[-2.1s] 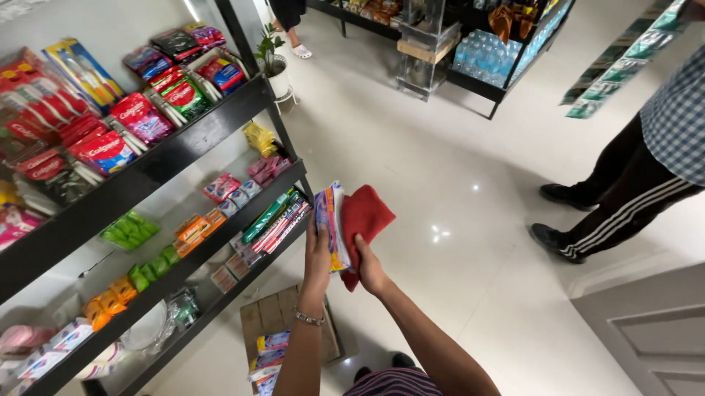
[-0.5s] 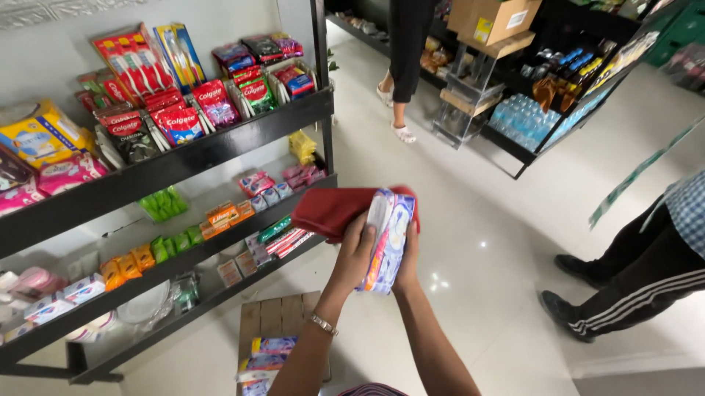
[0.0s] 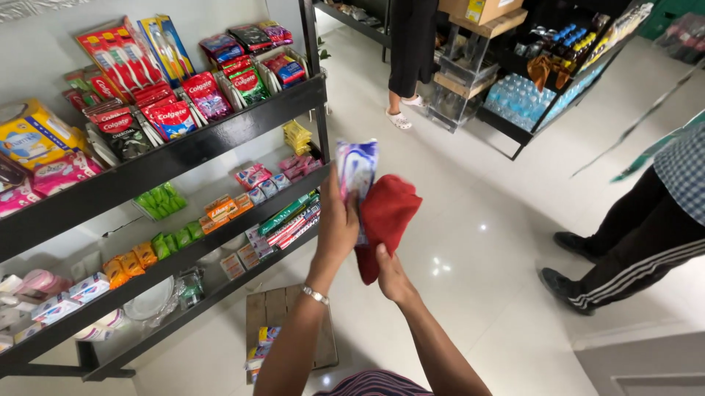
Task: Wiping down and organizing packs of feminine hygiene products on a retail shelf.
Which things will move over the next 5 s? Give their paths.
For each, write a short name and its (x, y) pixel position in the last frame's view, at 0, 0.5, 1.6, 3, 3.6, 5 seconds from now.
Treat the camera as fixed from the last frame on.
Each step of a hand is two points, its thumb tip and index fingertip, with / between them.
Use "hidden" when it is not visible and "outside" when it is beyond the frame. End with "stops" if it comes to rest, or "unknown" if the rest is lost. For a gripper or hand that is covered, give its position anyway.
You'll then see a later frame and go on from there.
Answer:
red cloth: (387, 218) (421, 195) (430, 186) (406, 245) (324, 341) outside
lavender Charmee pad pack: (356, 181) (384, 195) (382, 202) (409, 280) (311, 331) (267, 374)
left hand: (354, 190)/(330, 161) (381, 195)/(363, 164) (394, 217)/(369, 179) (407, 297)/(399, 268) (311, 340)/(305, 309) (260, 391)/(250, 363)
right hand: (382, 243)/(379, 223) (421, 218)/(396, 204) (421, 213)/(396, 205) (400, 254)/(393, 249) (316, 312)/(312, 291) (287, 382)/(277, 349)

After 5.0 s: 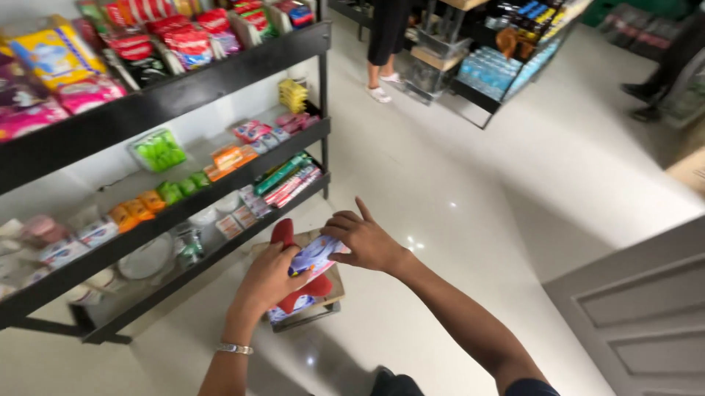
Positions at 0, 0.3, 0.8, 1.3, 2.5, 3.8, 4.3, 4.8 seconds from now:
red cloth: (300, 280) (309, 264) (303, 226) (203, 229) (76, 227) outside outside outside
lavender Charmee pad pack: (315, 257) (329, 251) (339, 245) (280, 229) (136, 207) outside outside outside
left hand: (310, 271)/(296, 254) (323, 265)/(311, 247) (333, 249)/(314, 235) (256, 227)/(237, 236) (119, 233)/(97, 215) outside outside outside
right hand: (334, 261)/(324, 233) (344, 261)/(335, 232) (353, 250)/(349, 229) (291, 233)/(290, 205) (152, 208)/(137, 191) (6, 159)/outside (25, 69)/(13, 50) (0, 45)/outside

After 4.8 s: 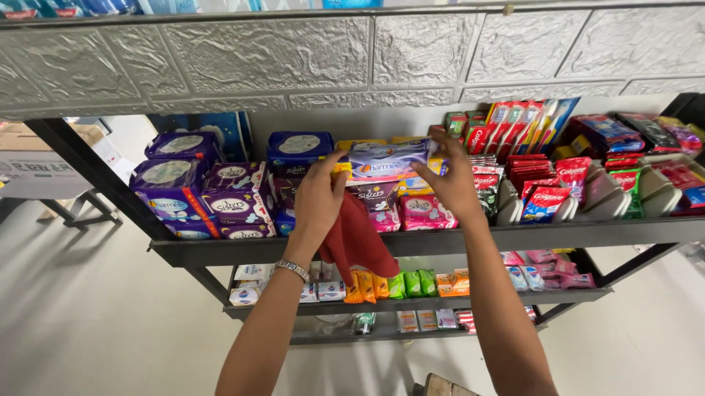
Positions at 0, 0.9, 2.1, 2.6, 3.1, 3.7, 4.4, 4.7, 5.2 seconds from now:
red cloth: (358, 240) (301, 245) (176, 262) (168, 276) outside outside outside outside outside
lavender Charmee pad pack: (388, 163) (305, 152) (194, 161) (196, 169) hidden hidden hidden hidden hidden
left hand: (345, 174)/(342, 150) (274, 182)/(265, 148) (161, 199)/(156, 162) (168, 214)/(162, 174) outside/(360, 389) outside outside outside outside
right hand: (413, 166)/(429, 132) (338, 155)/(348, 133) (240, 164)/(254, 140) (249, 185)/(263, 162) outside/(349, 368) outside outside outside outside

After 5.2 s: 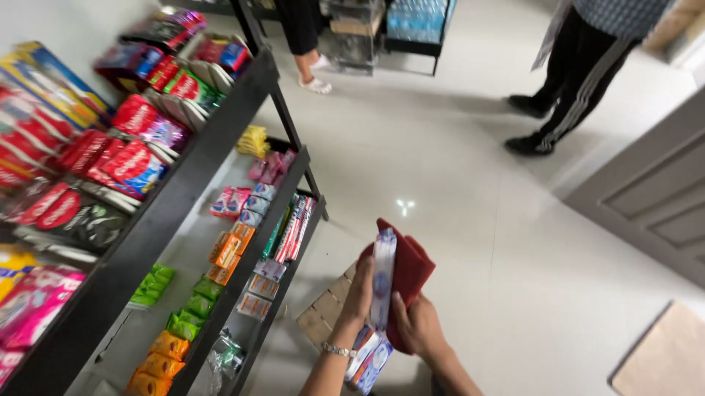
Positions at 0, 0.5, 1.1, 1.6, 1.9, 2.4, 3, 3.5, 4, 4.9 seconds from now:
red cloth: (407, 275) (455, 231) (408, 272) (385, 278) (445, 233) (461, 254) (448, 241) (469, 194) (438, 212) (447, 238)
lavender Charmee pad pack: (382, 277) (446, 285) (485, 263) (478, 252) (435, 253) (452, 260) (427, 240) (485, 250) (425, 277) (420, 327)
left hand: (371, 260)/(381, 253) (447, 274)/(442, 262) (467, 245)/(445, 228) (505, 266)/(451, 225) (446, 245)/(406, 213) (430, 230)/(406, 201) (431, 245)/(386, 214) (522, 288)/(457, 230) (418, 291)/(397, 247) (430, 338)/(400, 276)
right hand: (396, 294)/(394, 298) (462, 260)/(446, 264) (492, 233)/(460, 229) (466, 247)/(433, 245) (445, 268)/(422, 243) (473, 245)/(433, 241) (456, 259)/(423, 241) (479, 215)/(433, 214) (447, 237)/(407, 227) (451, 270)/(407, 255)

